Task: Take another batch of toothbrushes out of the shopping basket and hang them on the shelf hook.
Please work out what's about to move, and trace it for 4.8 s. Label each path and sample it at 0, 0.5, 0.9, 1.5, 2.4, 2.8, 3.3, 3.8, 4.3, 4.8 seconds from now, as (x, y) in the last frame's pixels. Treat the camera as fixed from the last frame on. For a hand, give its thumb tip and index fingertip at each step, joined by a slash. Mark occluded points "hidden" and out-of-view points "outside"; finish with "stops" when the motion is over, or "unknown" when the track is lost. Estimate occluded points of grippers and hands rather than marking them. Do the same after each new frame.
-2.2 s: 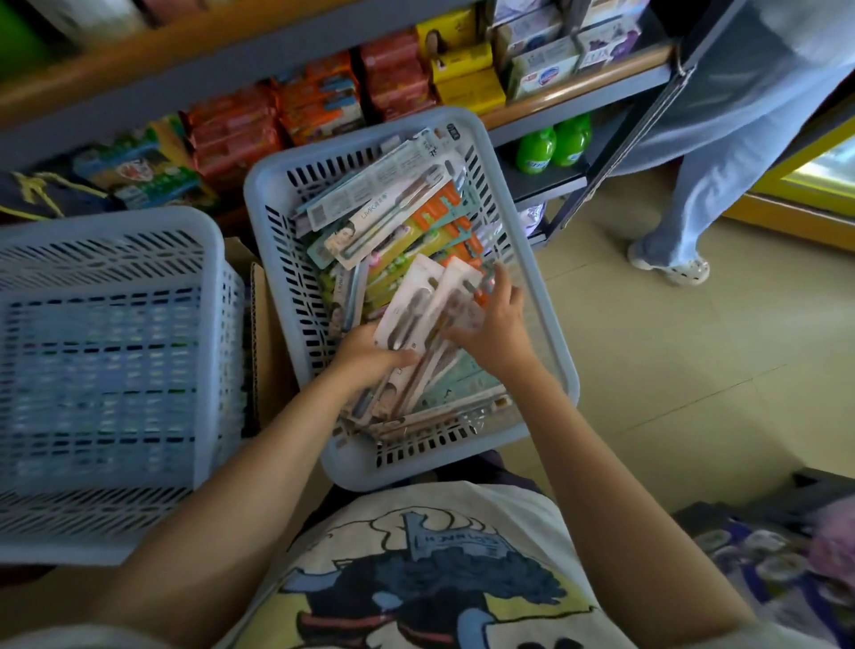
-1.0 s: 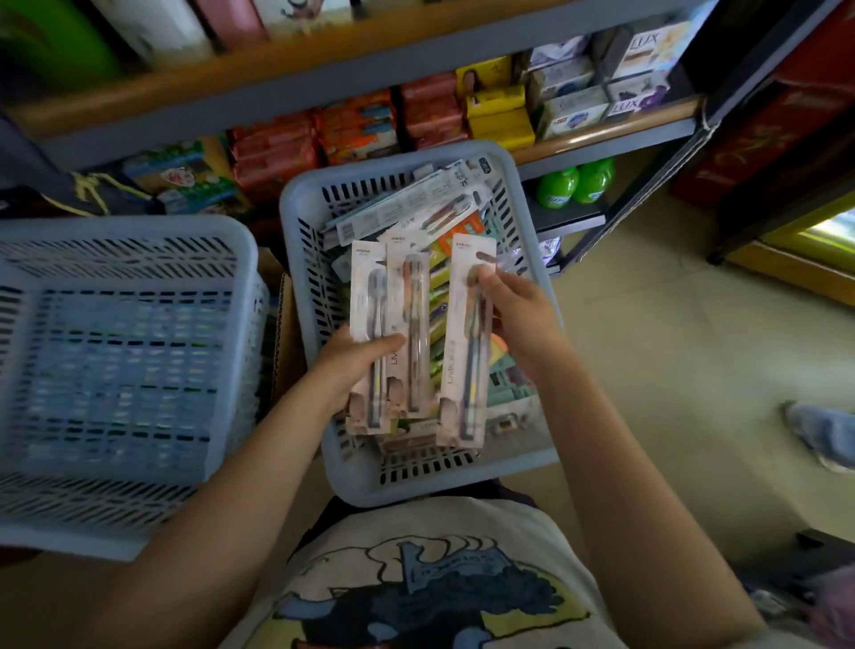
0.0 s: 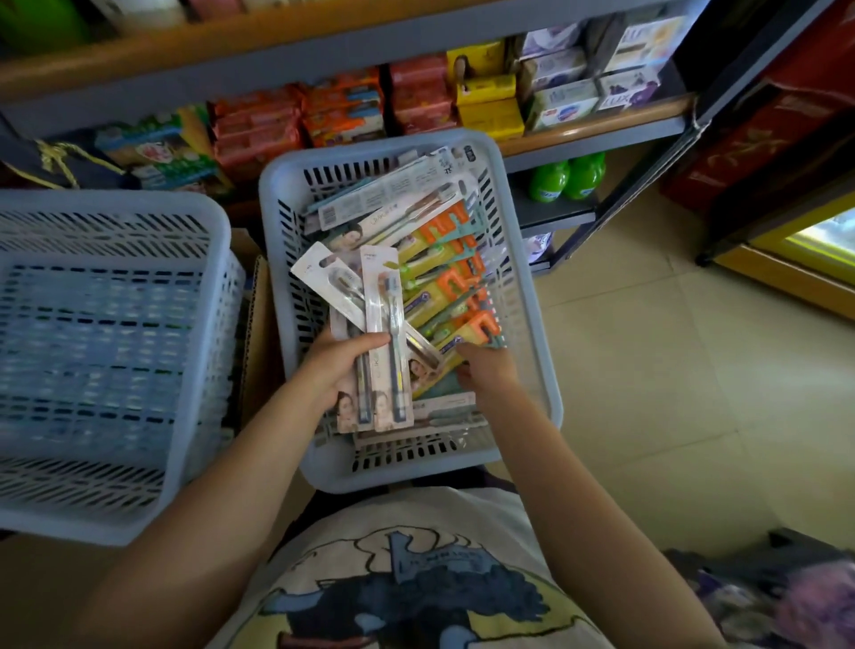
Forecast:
yellow children's toothbrush pack with orange top: (454, 351) (466, 313) (428, 347) hidden hidden hidden hidden hidden hidden hidden
white toothbrush pack with blue and yellow brush: (387, 337) (377, 323) (340, 291) outside hidden hidden hidden hidden hidden hidden
white toothbrush pack with brown brush: (358, 305) (339, 292) (293, 231) outside hidden hidden hidden hidden hidden hidden
white toothbrush pack with blue-grey brush: (350, 361) (346, 358) (295, 329) outside hidden hidden hidden hidden hidden hidden
left hand: (392, 338)/(380, 317) (378, 324)/(369, 307) (354, 304)/(342, 259) outside unknown
right hand: (450, 348)/(459, 354) (454, 320)/(461, 333) (434, 248)/(455, 295) outside unknown

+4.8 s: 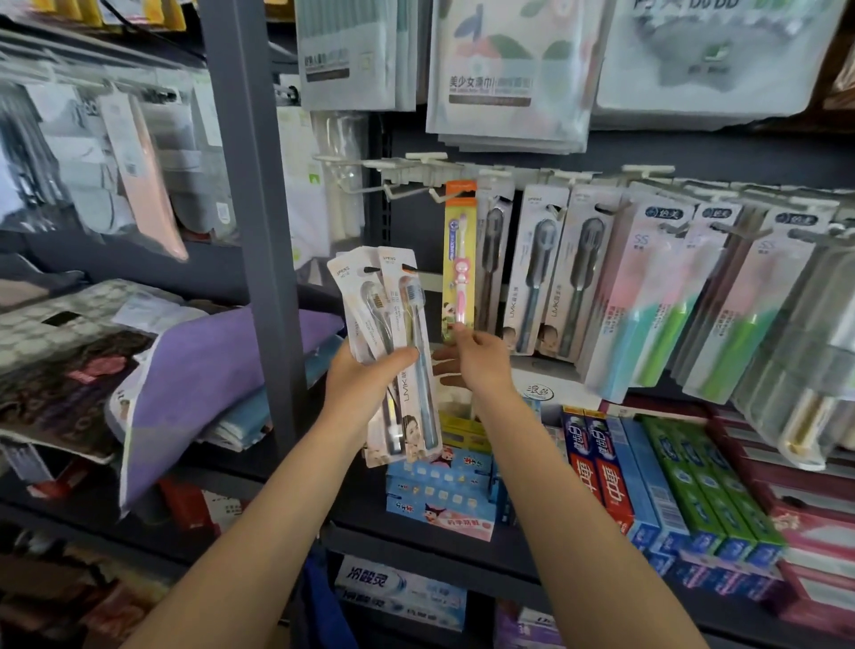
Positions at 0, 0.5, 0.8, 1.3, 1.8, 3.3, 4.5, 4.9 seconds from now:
yellow children's toothbrush pack with orange top: (458, 261) (457, 240) stops
white toothbrush pack with blue and yellow brush: (410, 353) (414, 355) (421, 363) (468, 356) (492, 292) (539, 271) hidden hidden
white toothbrush pack with brown brush: (377, 341) (377, 342) (378, 351) (385, 385) (405, 361) (493, 344) (540, 284) (541, 275)
white toothbrush pack with blue-grey brush: hidden hidden hidden (387, 452) (405, 426) (441, 391) (451, 373) (464, 393)
yellow children's toothbrush pack with orange top: hidden hidden hidden (406, 336) (422, 315) hidden (478, 355) (482, 362)
left hand: (415, 351)/(403, 322) (418, 352)/(402, 327) (422, 358)/(412, 332) (415, 381)/(405, 353) (430, 354)/(417, 328) (476, 388)/(464, 371) (473, 347)/(470, 339) (475, 363)/(478, 353)
right hand: (458, 325)/(444, 339) (448, 341)/(444, 369) (409, 389)/(425, 386) (474, 370)/(472, 356) (496, 307)/(495, 294) (493, 381)/(498, 392) (526, 345)/(511, 381) (479, 398)/(491, 409)

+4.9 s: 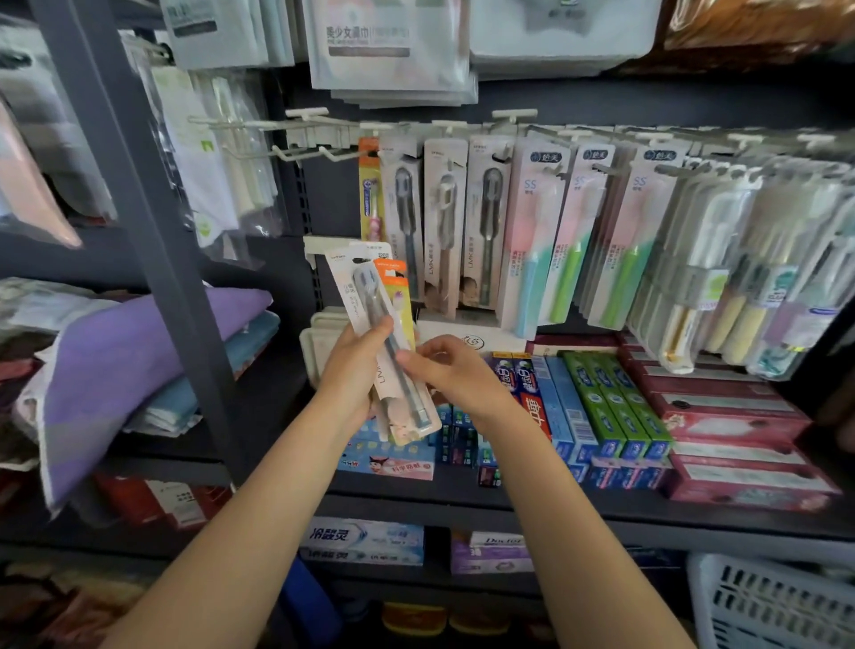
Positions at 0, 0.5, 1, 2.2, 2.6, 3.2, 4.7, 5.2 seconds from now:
white toothbrush pack with blue-grey brush: (385, 345) (444, 306) (506, 254) (485, 234) (489, 223) stops
yellow children's toothbrush pack with orange top: (399, 314) (396, 362) (418, 344) (423, 345) (410, 340) (371, 263) (365, 229) (365, 229)
white toothbrush pack with grey brush: hidden (360, 346) (386, 323) (411, 320) (393, 329) (284, 339) (329, 299) (389, 256)
left hand: (392, 316)/(395, 307) (398, 350)/(397, 333) (422, 332)/(420, 311) (435, 332)/(438, 321) (420, 336)/(419, 330) (291, 313)/(305, 304) (333, 314)/(332, 297) (388, 300)/(393, 284)
right hand: (397, 348)/(414, 358) (453, 334)/(463, 339) (519, 286)/(535, 283) (485, 307)/(476, 329) (415, 364)/(422, 376) (372, 287)/(368, 287) (353, 300)/(349, 322) (407, 279)/(400, 271)

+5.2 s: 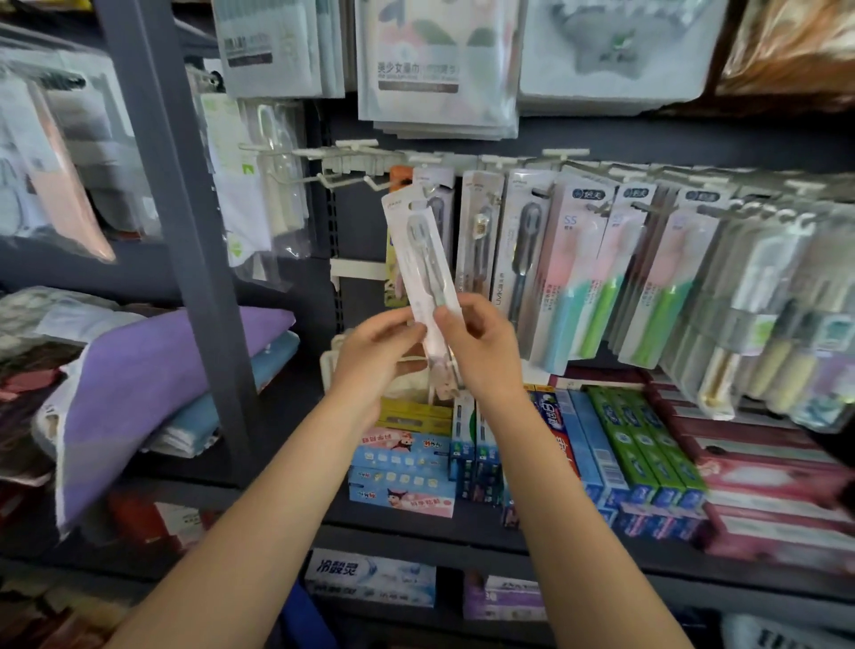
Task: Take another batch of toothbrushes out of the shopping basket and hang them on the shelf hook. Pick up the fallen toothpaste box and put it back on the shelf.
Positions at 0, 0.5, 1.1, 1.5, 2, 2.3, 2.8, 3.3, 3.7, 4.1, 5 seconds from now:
white toothbrush pack with grey brush: (427, 288) (435, 266) (443, 246) (466, 306) stops
blue and green toothpaste box: hidden hidden (513, 420) (513, 420) (510, 634) outside outside outside outside outside (513, 440)
left hand: (420, 330)/(425, 313) (416, 322)/(415, 315) (414, 324)/(412, 333) (413, 462)/(414, 462) outside/(471, 600) outside outside outside outside outside (516, 506)/(493, 471)
right hand: (442, 310)/(435, 302) (434, 337)/(429, 353) (425, 333)/(420, 356) (447, 472)/(451, 477) (511, 617)/(488, 532) outside/(510, 628) outside outside outside outside (525, 493)/(511, 510)

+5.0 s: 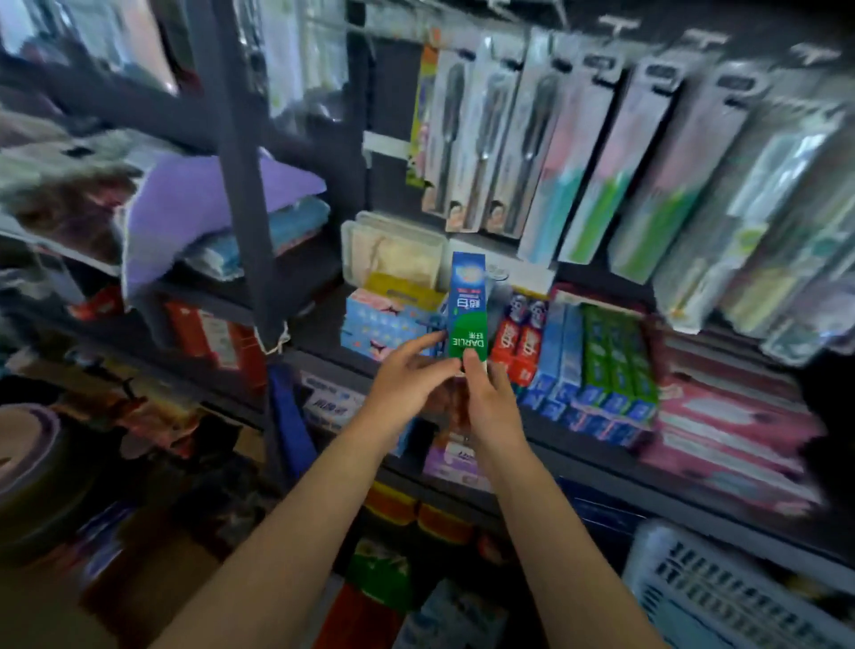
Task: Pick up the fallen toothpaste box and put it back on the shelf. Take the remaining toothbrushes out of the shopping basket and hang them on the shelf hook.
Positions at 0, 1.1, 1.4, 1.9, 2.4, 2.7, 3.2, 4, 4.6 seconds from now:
blue and green toothpaste box: (468, 308) (496, 307) stops
left hand: (456, 360)/(447, 333) outside/(711, 627) outside outside outside outside outside outside outside
right hand: (465, 350)/(453, 364) outside outside outside outside outside outside outside outside

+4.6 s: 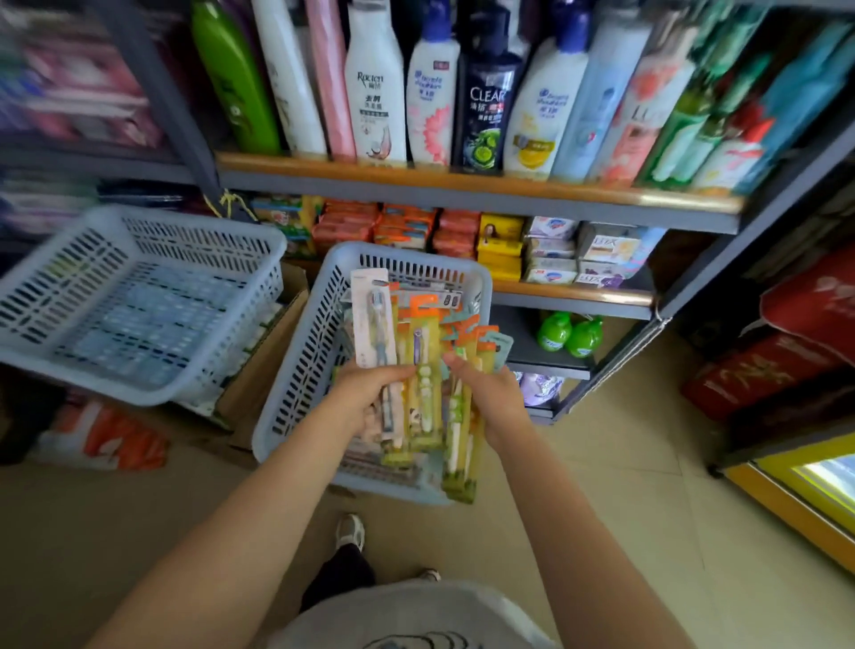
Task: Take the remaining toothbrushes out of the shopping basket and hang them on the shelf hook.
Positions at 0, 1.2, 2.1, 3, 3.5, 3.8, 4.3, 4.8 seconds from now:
bunch of assorted toothbrush packs: (421, 381) outside outside outside outside outside outside outside
left hand: (433, 358)/(396, 359) outside outside outside outside outside outside outside
right hand: (440, 354)/(447, 355) outside outside outside outside outside outside outside

